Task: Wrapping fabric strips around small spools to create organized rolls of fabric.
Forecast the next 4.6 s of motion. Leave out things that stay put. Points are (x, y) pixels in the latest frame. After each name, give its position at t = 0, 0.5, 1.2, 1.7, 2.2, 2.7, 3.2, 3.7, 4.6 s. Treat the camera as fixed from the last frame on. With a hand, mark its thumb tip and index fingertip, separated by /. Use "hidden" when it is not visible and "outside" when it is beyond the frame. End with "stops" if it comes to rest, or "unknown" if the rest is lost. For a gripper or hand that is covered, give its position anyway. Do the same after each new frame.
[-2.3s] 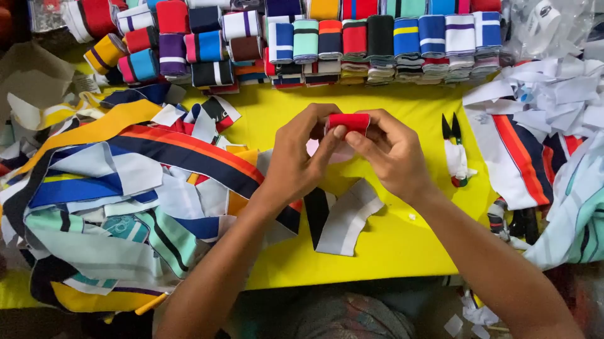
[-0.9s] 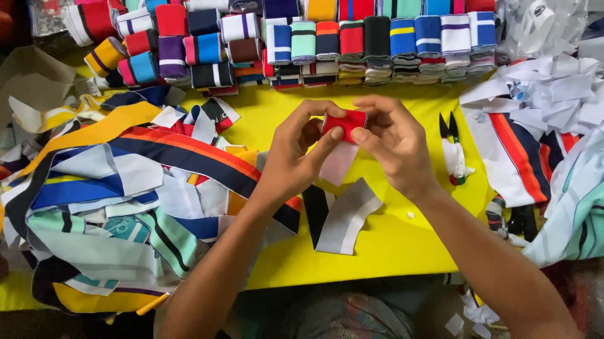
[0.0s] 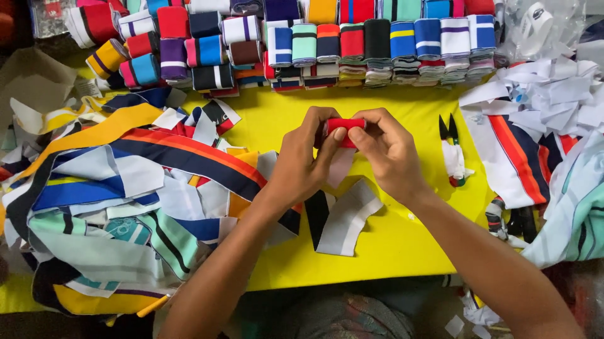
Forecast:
left hand: (339, 133)/(339, 119) (342, 131)/(341, 113) (342, 136)/(341, 116) (340, 138)/(345, 115) (318, 125)/(341, 116) (339, 134)/(341, 108) stops

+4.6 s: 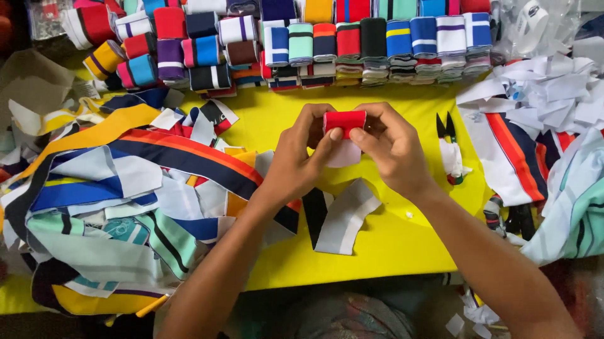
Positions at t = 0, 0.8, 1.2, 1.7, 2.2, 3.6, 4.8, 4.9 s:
red fabric roll: (344, 123) (344, 129) (343, 128) (344, 125) (344, 125) (338, 119) (292, 113) (264, 100)
left hand: (339, 132)/(339, 112) (323, 121)/(331, 104) (337, 132)/(334, 108) (339, 131)/(337, 114) (342, 136)/(340, 112) (330, 122)/(327, 110) (277, 107)/(276, 99) (249, 96)/(247, 92)
right hand: (356, 132)/(354, 117) (357, 135)/(352, 118) (359, 127)/(349, 109) (350, 127)/(348, 106) (354, 125)/(349, 113) (355, 126)/(356, 119) (314, 133)/(303, 113) (286, 121)/(274, 99)

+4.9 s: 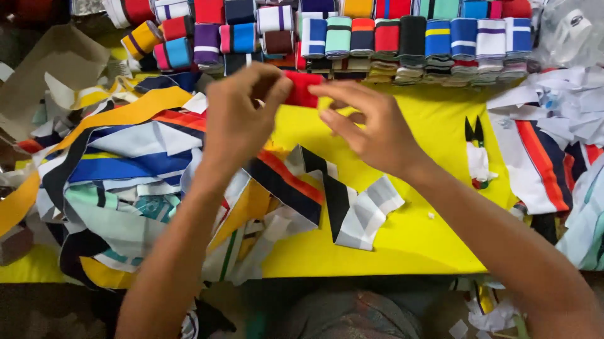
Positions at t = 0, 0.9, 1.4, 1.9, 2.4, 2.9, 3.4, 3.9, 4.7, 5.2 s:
red fabric roll: (302, 89) (243, 62) (240, 65) (240, 65) (238, 64) (245, 63) stops
black and white fabric strip: (347, 205) (347, 205) (347, 205) (347, 205) (347, 205) (347, 205) (346, 194) (374, 152) (380, 145) (377, 157)
left hand: (286, 85)/(284, 81) (232, 52)/(222, 45) (239, 62)/(233, 56) (235, 67)/(236, 58) (235, 68)/(236, 61) (230, 98)/(239, 85) (311, 148)/(317, 137) (353, 113)/(357, 94) (329, 111)/(347, 113) (353, 138)/(357, 120)
right hand: (323, 112)/(312, 90) (255, 80)/(248, 59) (262, 91)/(245, 65) (264, 91)/(246, 63) (257, 77)/(246, 60) (268, 149)/(274, 125) (330, 136)/(323, 129) (391, 104)/(390, 105) (412, 111)/(416, 134) (380, 132)/(368, 122)

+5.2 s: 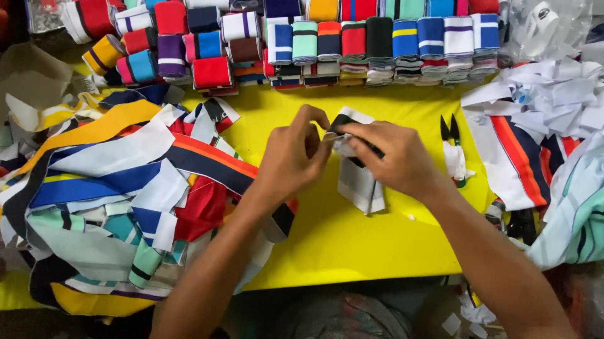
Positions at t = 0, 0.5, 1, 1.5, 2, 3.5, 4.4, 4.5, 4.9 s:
black and white fabric strip: (357, 160) (380, 155) (368, 169) (361, 179) (362, 179) (352, 182) stops
thread snips with white-wrapped handle: (454, 154) (454, 154) (454, 154) (454, 154) (454, 154) (447, 157) (437, 117) (405, 124) (381, 145)
left hand: (327, 144)/(329, 127) (263, 104)/(269, 91) (297, 115)/(302, 95) (356, 167)/(342, 142) (348, 173)/(356, 151) (344, 149)/(349, 128) (340, 149)/(349, 127) (336, 150)/(349, 125) (333, 150)/(349, 122)
right hand: (353, 137)/(341, 128) (413, 97)/(404, 104) (372, 133)/(369, 146) (356, 147)/(354, 144) (374, 121)/(375, 118) (435, 145)/(454, 141) (438, 109)/(424, 104) (402, 124)/(389, 116) (361, 150)/(356, 139)

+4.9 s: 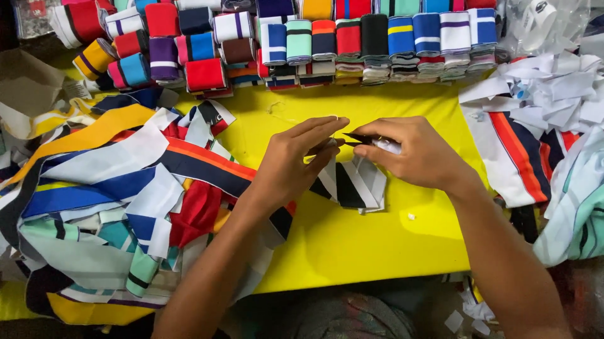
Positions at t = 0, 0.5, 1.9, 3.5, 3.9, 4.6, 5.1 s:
black and white fabric strip: (350, 183) (351, 184) (352, 184) (358, 184) (357, 182) (351, 180) (341, 160)
thread snips with white-wrapped handle: (379, 144) (374, 146) (379, 145) (412, 155) stops
left hand: (331, 150)/(347, 121) (334, 154)/(352, 123) (336, 155)/(353, 123) (358, 168)/(362, 158) (346, 163)/(351, 150) (330, 153)/(330, 150) (305, 118)/(309, 96)
right hand: (359, 149)/(353, 138) (353, 148)/(348, 145) (360, 152)/(357, 144) (512, 76)/(510, 72) (603, 50)/(595, 69) (386, 143)/(378, 118) (325, 140)/(332, 135)

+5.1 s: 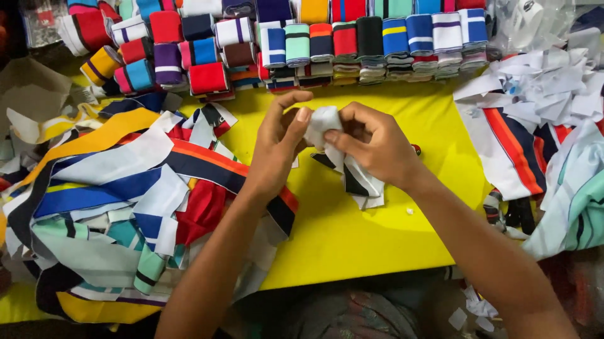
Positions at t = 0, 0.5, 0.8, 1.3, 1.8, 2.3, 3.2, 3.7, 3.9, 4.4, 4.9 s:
black and white fabric strip: (342, 155) (344, 158) (346, 162) (348, 161) (350, 163) (348, 161) (306, 138) (340, 158) stops
thread snips with white-wrapped handle: (413, 150) (413, 150) hidden hidden hidden hidden (387, 138) hidden hidden hidden hidden
left hand: (307, 115)/(310, 94) (325, 129)/(324, 115) (328, 138)/(326, 125) (320, 135)/(338, 126) (336, 137)/(337, 119) (329, 136)/(331, 123) (235, 88)/(241, 80) (328, 135)/(330, 125) (329, 134)/(331, 122) stops
right hand: (326, 137)/(332, 132) (333, 138)/(341, 132) (342, 135)/(344, 122) (358, 132)/(349, 122) (350, 124)/(348, 113) (346, 129)/(350, 113) (377, 142)/(378, 128) (363, 119)/(349, 114) (349, 132)/(338, 127) (344, 135)/(339, 128) (347, 127)/(339, 128)

